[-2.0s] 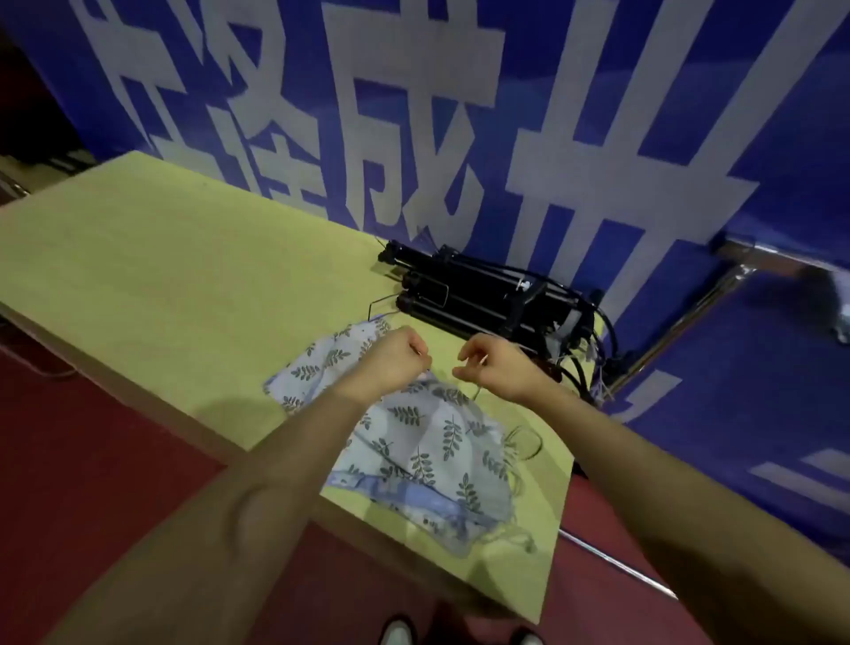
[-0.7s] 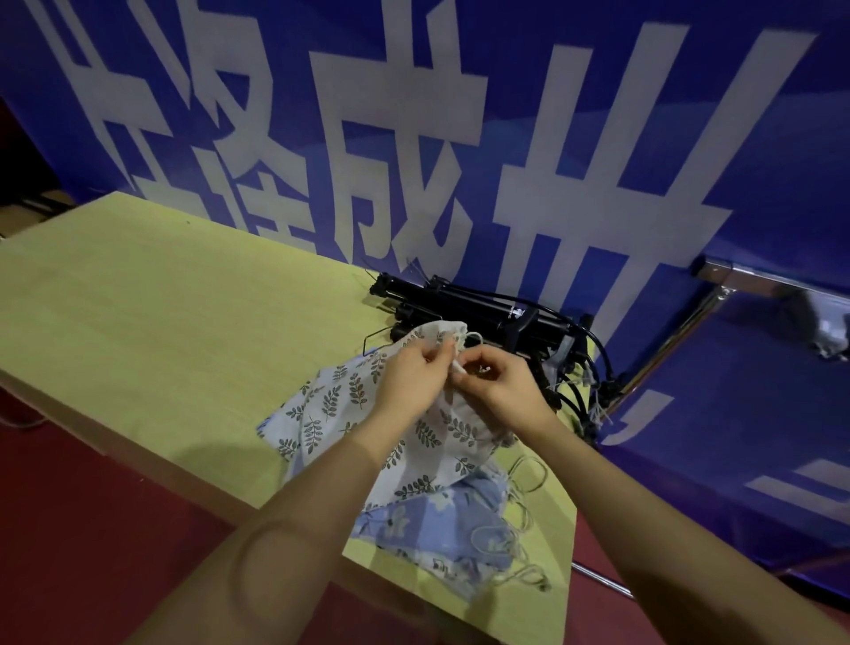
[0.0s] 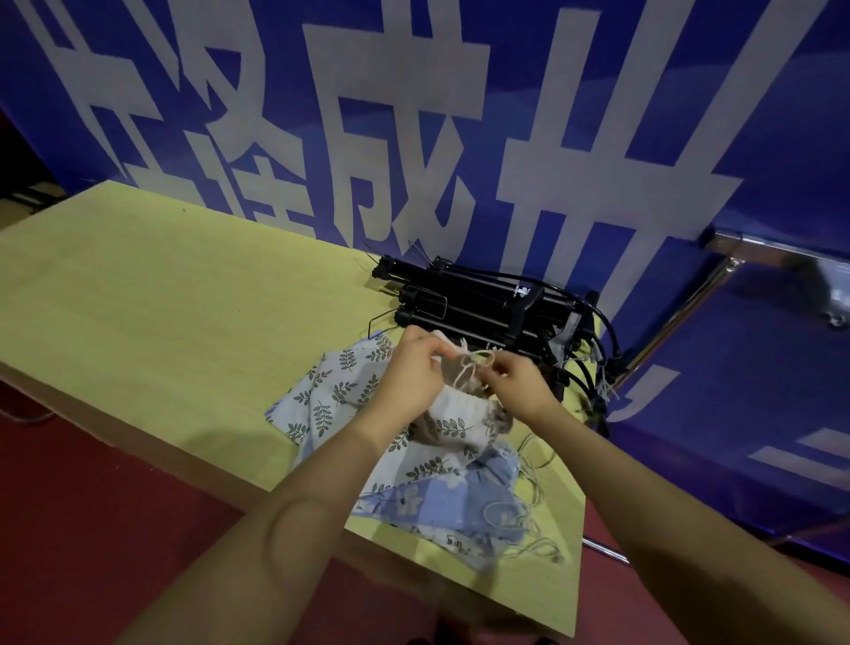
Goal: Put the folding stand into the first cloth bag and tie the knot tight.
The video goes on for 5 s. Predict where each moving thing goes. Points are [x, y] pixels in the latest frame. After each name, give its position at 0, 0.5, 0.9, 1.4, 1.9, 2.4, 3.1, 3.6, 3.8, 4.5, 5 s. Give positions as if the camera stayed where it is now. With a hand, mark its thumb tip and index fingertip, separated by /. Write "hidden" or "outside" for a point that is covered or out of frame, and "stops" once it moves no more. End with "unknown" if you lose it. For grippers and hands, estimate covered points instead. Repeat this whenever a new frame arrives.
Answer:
white leaf-print drawstring bag: [405, 432] [408, 403] [408, 410] [409, 412] [417, 416] [402, 411] [383, 349] [425, 363] [425, 367] [418, 358] [419, 348]
black folding pump-like stand: [465, 289] [465, 289] [465, 289] [465, 289] [465, 289] [465, 289] [465, 289] [478, 276] [474, 275] [486, 257] [518, 260]
left hand: [427, 360]/[452, 355] [431, 400]/[449, 338] [411, 383]/[408, 330] [426, 380]/[428, 336] [432, 379]/[441, 337] [413, 342]/[427, 291] [383, 256]/[389, 233] [422, 291]/[419, 288] [419, 288]/[412, 281] [410, 260]/[392, 230] [442, 209]/[405, 216]
right hand: [477, 367]/[484, 382] [536, 384]/[524, 384] [518, 395]/[507, 389] [500, 411]/[485, 401] [505, 369]/[507, 375] [439, 361]/[445, 364] [441, 278]/[427, 259] [482, 301]/[490, 282] [466, 303]/[474, 286] [485, 292]/[502, 271] [498, 304]/[501, 269]

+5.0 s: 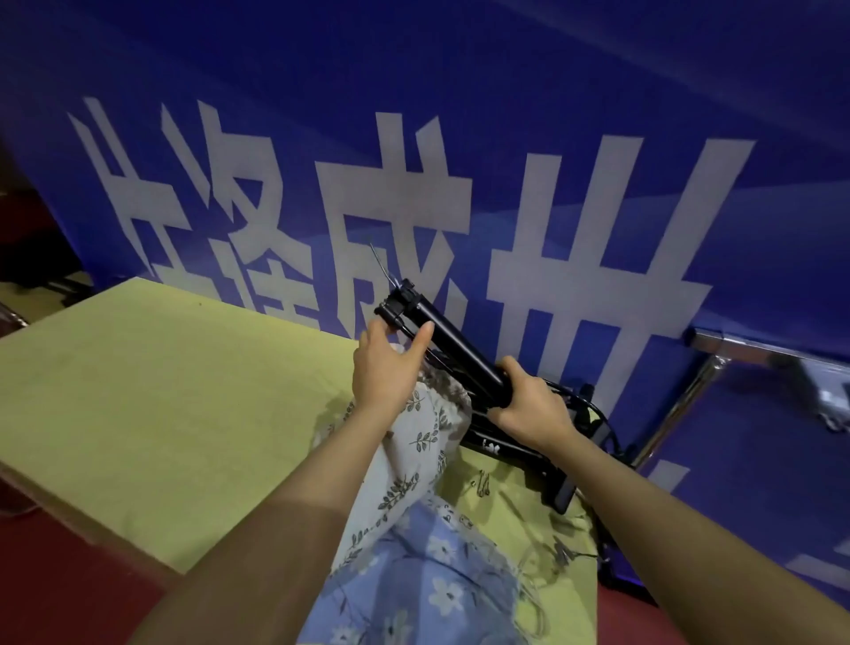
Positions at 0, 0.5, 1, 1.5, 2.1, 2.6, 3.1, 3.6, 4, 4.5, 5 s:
white leaf-print drawstring bag: [405, 459] [402, 459] [404, 447] [417, 463] [391, 455] [389, 474] [384, 481] [381, 485] [389, 495] [389, 485] [380, 491]
black folding pump-like stand: [491, 383] [487, 389] [496, 392] [515, 385] [519, 426] [519, 434] [506, 423] [492, 431] [500, 426] [447, 334] [408, 309]
left hand: [429, 322]/[396, 325] [426, 319]/[392, 323] [449, 310]/[403, 244] [433, 341]/[442, 325] [377, 365]/[389, 364] [409, 368]/[409, 374] [363, 411]/[382, 361] [366, 417]/[393, 359] [402, 423]/[400, 394] [406, 389]/[383, 381] [389, 388]/[371, 390]
right hand: [487, 408]/[488, 374] [464, 401]/[479, 372] [456, 384]/[467, 362] [477, 359]/[486, 336] [466, 429]/[463, 400] [463, 432]/[480, 404] [446, 417]/[463, 387] [437, 424]/[435, 387] [419, 423]/[415, 394] [436, 403]/[445, 400] [417, 409]/[413, 403]

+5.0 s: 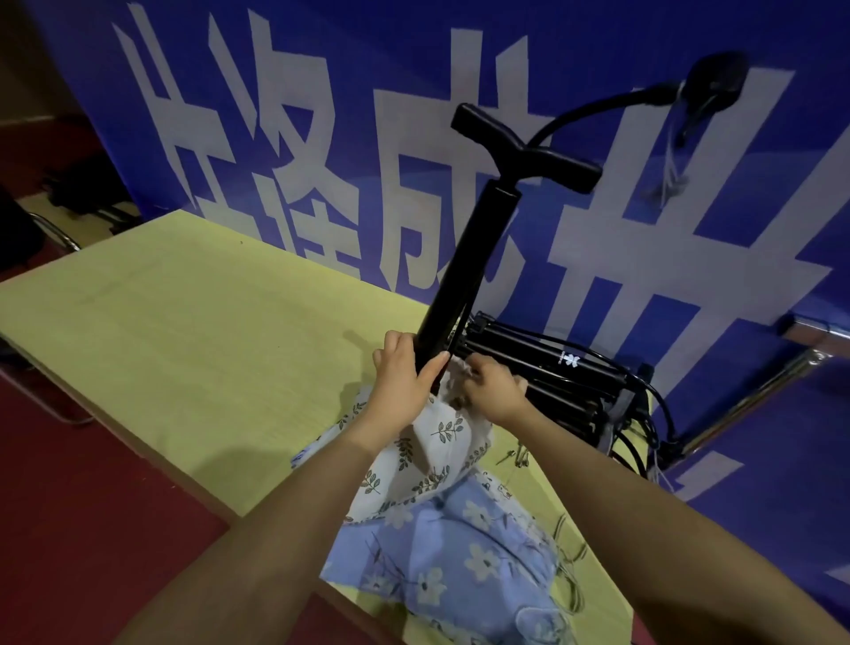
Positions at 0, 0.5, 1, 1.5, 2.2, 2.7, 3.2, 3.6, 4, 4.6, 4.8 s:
white leaf-print drawstring bag: [422, 452] [436, 450] [438, 442] [447, 409] [449, 413] [453, 408] [450, 413] [441, 412] [435, 410] [635, 394] [753, 437]
black folding pump-like stand: [467, 266] [458, 276] [479, 270] [488, 291] [452, 321] [456, 329] [475, 350] [492, 350] [491, 346] [732, 324] outside
left hand: [441, 349]/[420, 349] [443, 349]/[427, 341] [458, 348]/[446, 333] [423, 293]/[445, 257] [449, 317]/[383, 274] [443, 334]/[481, 265] [543, 274]/[521, 257] [526, 279]/[504, 307] [498, 272]/[502, 288] [820, 201]/[794, 221] outside
right hand: [466, 373]/[461, 366] [468, 316]/[455, 306] [462, 288]/[464, 279] [464, 336]/[475, 322] [509, 343]/[504, 341] [569, 247]/[551, 274] [529, 193]/[529, 224] [558, 91]/[542, 130] [620, 23]/[599, 60] outside outside

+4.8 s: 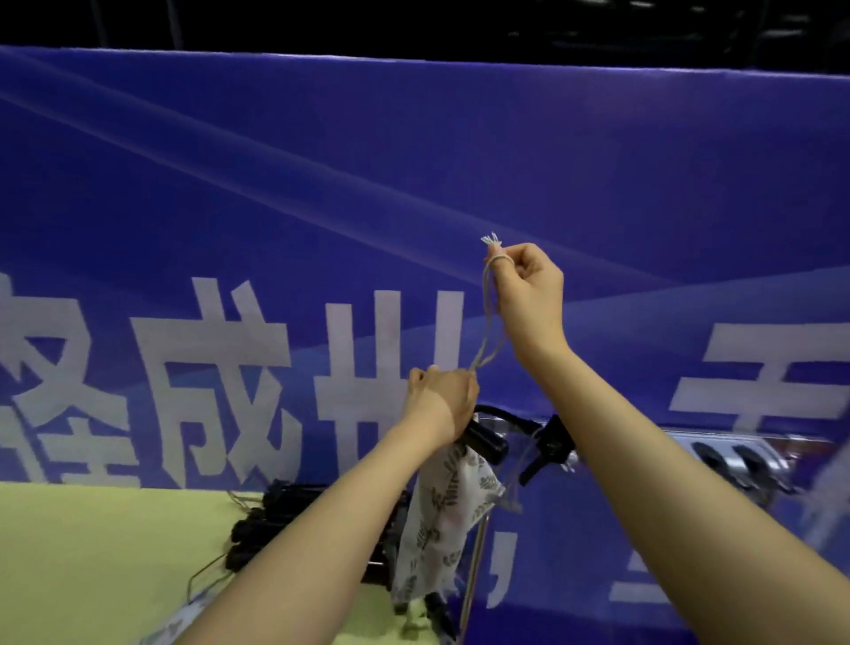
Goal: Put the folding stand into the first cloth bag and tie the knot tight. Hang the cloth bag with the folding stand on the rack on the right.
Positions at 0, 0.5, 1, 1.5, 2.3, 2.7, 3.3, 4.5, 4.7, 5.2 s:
white leaf-print drawstring bag: [441, 512] [563, 568] [581, 592] [548, 576] [529, 582] stops
black folding pump-like stand: [478, 442] [564, 532] [565, 577] [543, 577] [564, 573] stops
blue floral drawstring bag: outside outside outside outside outside outside outside [102, 596] [93, 585] [108, 573]
left hand: [462, 374]/[462, 385] [580, 463]/[562, 482] [566, 472]/[582, 480] [553, 482]/[563, 491] [458, 508]/[461, 515] [342, 531]/[346, 535] outside [230, 511]/[230, 507] [243, 526]/[239, 513] [221, 535]/[225, 510]
right hand: [496, 244]/[494, 270] [576, 362]/[600, 379] [595, 469]/[598, 466] [577, 472]/[570, 478] [491, 501]/[488, 508] [388, 527]/[380, 526] outside [276, 534]/[289, 539] [257, 505]/[264, 507] [267, 514]/[263, 503]

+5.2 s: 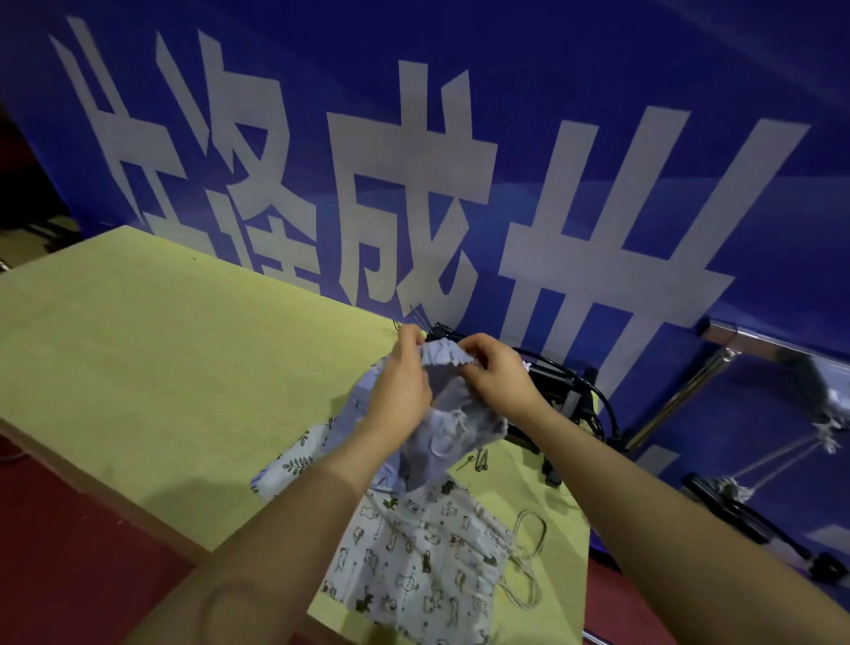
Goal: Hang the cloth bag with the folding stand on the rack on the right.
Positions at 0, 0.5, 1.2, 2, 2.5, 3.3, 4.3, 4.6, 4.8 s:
blue floral drawstring bag: [428, 419] [418, 421] [418, 426] [423, 434] [420, 431] [432, 434] [410, 443] [408, 444] [415, 451]
black folding pump-like stand: [486, 382] [486, 382] [486, 382] [486, 382] [486, 382] [484, 381] [521, 421] [533, 435] [537, 437]
small metal needle: [466, 461] [466, 461] [471, 458] [461, 394] hidden hidden hidden hidden hidden
left hand: [415, 365]/[421, 343] [380, 388]/[407, 344] [382, 405]/[391, 366] [409, 406]/[429, 361] [413, 406]/[422, 362] [427, 382]/[428, 373] [398, 351]/[407, 354] [401, 346]/[408, 340] [415, 374]/[433, 356]
right hand: [457, 359]/[453, 347] [454, 374]/[451, 379] [469, 461]/[465, 455] [464, 390]/[460, 395] [471, 386]/[468, 377] [483, 397]/[492, 379] [504, 435]/[490, 387] [518, 452]/[498, 405] [521, 443]/[497, 403]

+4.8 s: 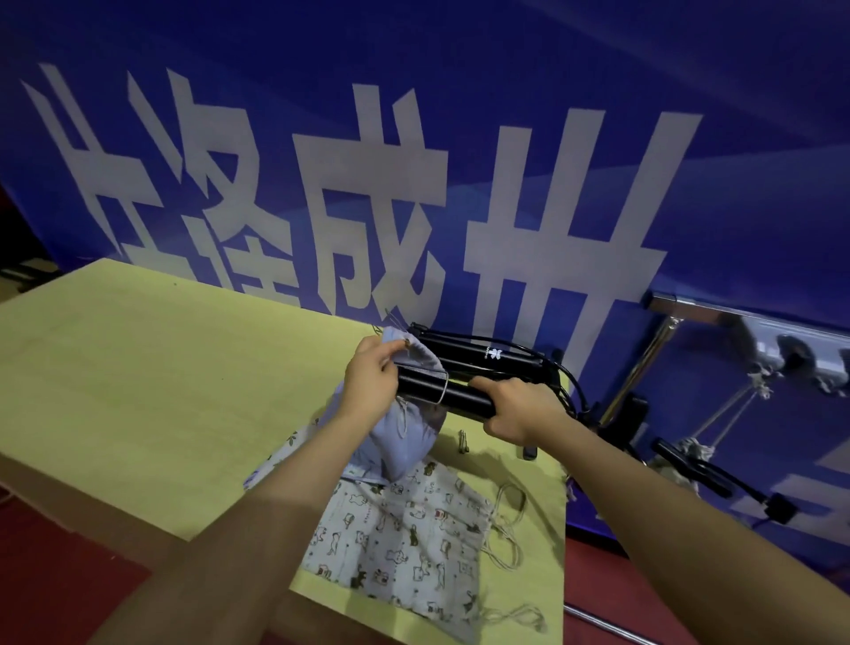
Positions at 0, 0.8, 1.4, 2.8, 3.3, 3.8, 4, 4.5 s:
blue floral drawstring bag: [392, 426] [407, 428] [389, 412] [392, 418] [387, 422] [398, 416] [403, 418] [414, 426]
black folding pump-like stand: [502, 406] [440, 335] [401, 310] [382, 315] [374, 327] [387, 341] [393, 321] [387, 288]
left hand: [388, 359]/[404, 343] [417, 372]/[399, 354] [402, 364]/[382, 351] [381, 309]/[385, 281] [382, 300]/[378, 287] [396, 297]/[395, 290] [401, 302]/[406, 307] [473, 323]/[455, 299]
right hand: [489, 414]/[466, 381] [454, 366]/[451, 349] [429, 371]/[431, 379] [413, 302]/[401, 305] [385, 351]/[400, 366] [429, 328]/[429, 337] [449, 311]/[440, 319] [476, 243]/[456, 253]

